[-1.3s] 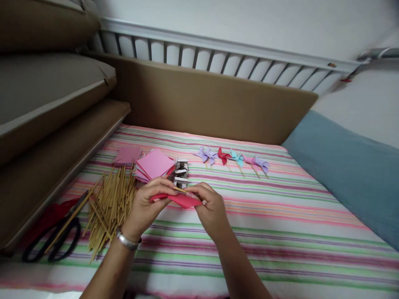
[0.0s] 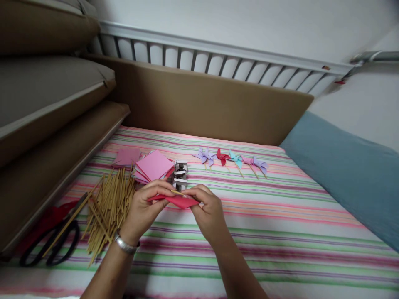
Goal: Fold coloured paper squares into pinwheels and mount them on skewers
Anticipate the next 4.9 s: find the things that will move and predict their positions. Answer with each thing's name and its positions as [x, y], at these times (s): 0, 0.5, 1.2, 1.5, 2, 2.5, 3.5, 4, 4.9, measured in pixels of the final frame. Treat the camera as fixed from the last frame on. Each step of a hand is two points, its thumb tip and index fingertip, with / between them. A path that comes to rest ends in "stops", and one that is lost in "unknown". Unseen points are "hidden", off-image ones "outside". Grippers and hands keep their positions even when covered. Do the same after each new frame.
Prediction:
red paper pinwheel: [178, 201] [177, 198] [173, 193] [163, 186] [160, 185] [208, 160] [219, 158] stops
wooden skewer: [179, 194] [176, 192] [181, 198] [183, 200] [183, 201] [213, 178] [220, 171] stops
left hand: [174, 197]/[176, 196] [173, 195]/[172, 197] [172, 192]/[169, 192] [165, 188]/[161, 180] [163, 186]/[159, 180] [156, 178]/[150, 167] [144, 177]/[141, 168] [140, 177]/[138, 168] [81, 178]/[85, 172]
right hand: [189, 197]/[179, 193] [185, 196]/[178, 195] [185, 198]/[177, 198] [188, 202]/[183, 203] [188, 204]/[185, 205] [211, 183]/[210, 184] [222, 172]/[224, 171] [221, 172]/[223, 171] [157, 184]/[150, 172]

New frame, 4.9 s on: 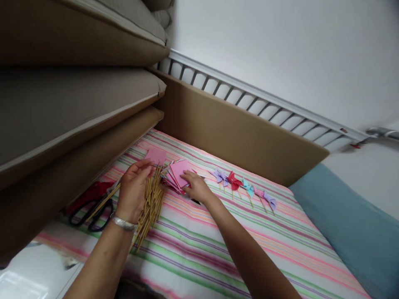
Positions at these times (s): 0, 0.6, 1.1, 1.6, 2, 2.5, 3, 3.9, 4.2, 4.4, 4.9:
pink paper square with diagonal cuts: [181, 170] [181, 169] [196, 176] [187, 188] [194, 188] [188, 186] [186, 186] [199, 195] [197, 195] [197, 200] [202, 202]
left hand: [154, 166]/[151, 162] [159, 168]/[156, 164] [181, 177]/[186, 179] [188, 185]/[189, 180] [194, 185]/[196, 179] [188, 184]/[189, 177] [187, 184]/[188, 179] [206, 196]/[207, 197] [207, 201]/[205, 194] [202, 203]/[201, 202] [207, 202]/[204, 201]
right hand: [184, 188]/[179, 175] [189, 179]/[181, 173] [208, 174]/[202, 167] [210, 200]/[205, 193] [218, 195]/[214, 191] [206, 203]/[200, 197] [196, 206]/[192, 206] [205, 198]/[204, 201] [204, 199]/[205, 198] [207, 200]/[216, 183] [209, 200]/[213, 185]

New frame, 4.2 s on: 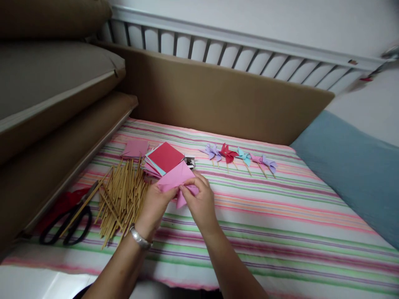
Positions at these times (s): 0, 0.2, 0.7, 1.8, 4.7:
pink paper square with diagonal cuts: [178, 181] [180, 186] [186, 187] [161, 180] hidden
left hand: [184, 187]/[183, 179] [181, 190]/[180, 188] [185, 188]/[184, 187] [161, 180]/[161, 176] unknown
right hand: [184, 185]/[184, 183] [186, 185]/[197, 163] [188, 185]/[194, 166] [173, 197]/[167, 197] unknown

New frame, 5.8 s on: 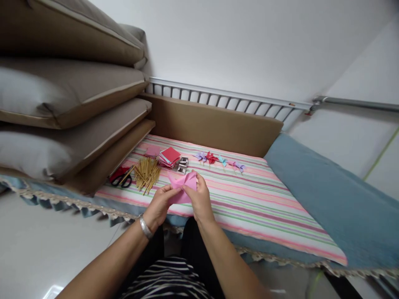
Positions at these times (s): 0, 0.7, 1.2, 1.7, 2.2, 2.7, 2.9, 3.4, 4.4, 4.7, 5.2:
pink paper square with diagonal cuts: [183, 186] [178, 195] [186, 198] [190, 204] [190, 205] [194, 212] [195, 211] [191, 204] stops
left hand: [183, 189]/[183, 186] [178, 192]/[176, 191] [187, 196]/[182, 196] [193, 206]/[189, 206] [194, 206]/[189, 207] [193, 212]/[189, 211] [196, 209]/[191, 205] [193, 198]/[191, 198] [189, 201]/[187, 192] [192, 200]/[188, 201] [188, 198]/[185, 198]
right hand: [184, 184]/[192, 172] [194, 212]/[189, 198] [194, 214]/[189, 213] [194, 205]/[192, 206] [194, 205]/[192, 204] [194, 208]/[188, 194] [194, 207]/[191, 194] [192, 201]/[193, 186] [196, 201]/[196, 185] [196, 202]/[194, 184] [192, 202]/[192, 184]

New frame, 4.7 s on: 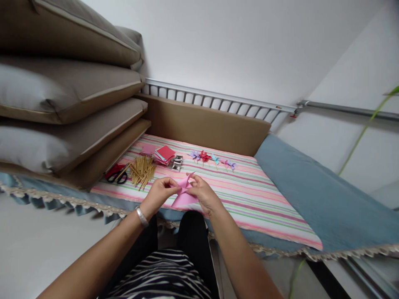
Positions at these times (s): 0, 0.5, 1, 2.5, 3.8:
pink paper square with diagonal cuts: [184, 192] [183, 191] [181, 186] [180, 188] [161, 168]
left hand: [183, 188]/[179, 189] [180, 187]/[177, 187] [180, 185]/[174, 170] [182, 188]/[179, 187] [162, 167]/[162, 168]
right hand: [186, 191]/[185, 176] [183, 190]/[183, 175] [183, 186]/[186, 171] [185, 191]/[183, 192] [182, 174]/[180, 174]

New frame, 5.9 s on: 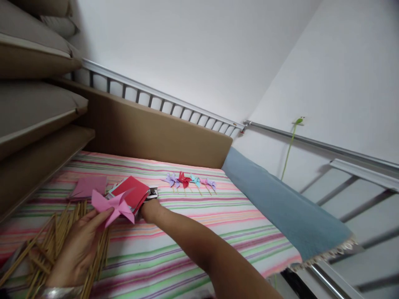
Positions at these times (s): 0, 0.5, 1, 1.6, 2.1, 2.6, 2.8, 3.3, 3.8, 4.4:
pink paper square with diagonal cuts: [115, 207] [110, 209] [116, 209] [129, 210] [144, 207] [154, 207] [152, 208] [151, 209] [153, 209] [155, 215]
small metal pin: hidden [150, 223] [152, 246] [156, 228] [159, 210] [157, 211] [155, 212] [155, 212] hidden hidden
left hand: [113, 210]/[112, 203] [111, 209]/[111, 204] [118, 209]/[116, 206] [131, 211]/[130, 206] [145, 208]/[143, 204] [156, 210]/[155, 206] [155, 210]/[154, 206] [155, 210]/[154, 207] [157, 212]/[156, 211] [157, 213]/[155, 214]
right hand: [140, 215]/[132, 209] [154, 221]/[151, 223] [159, 247]/[154, 247] [151, 241]/[145, 246] [161, 211]/[159, 211] [158, 212]/[156, 212] [157, 212]/[155, 212] [157, 212]/[155, 214] [157, 212]/[157, 214] [157, 215]/[159, 215]

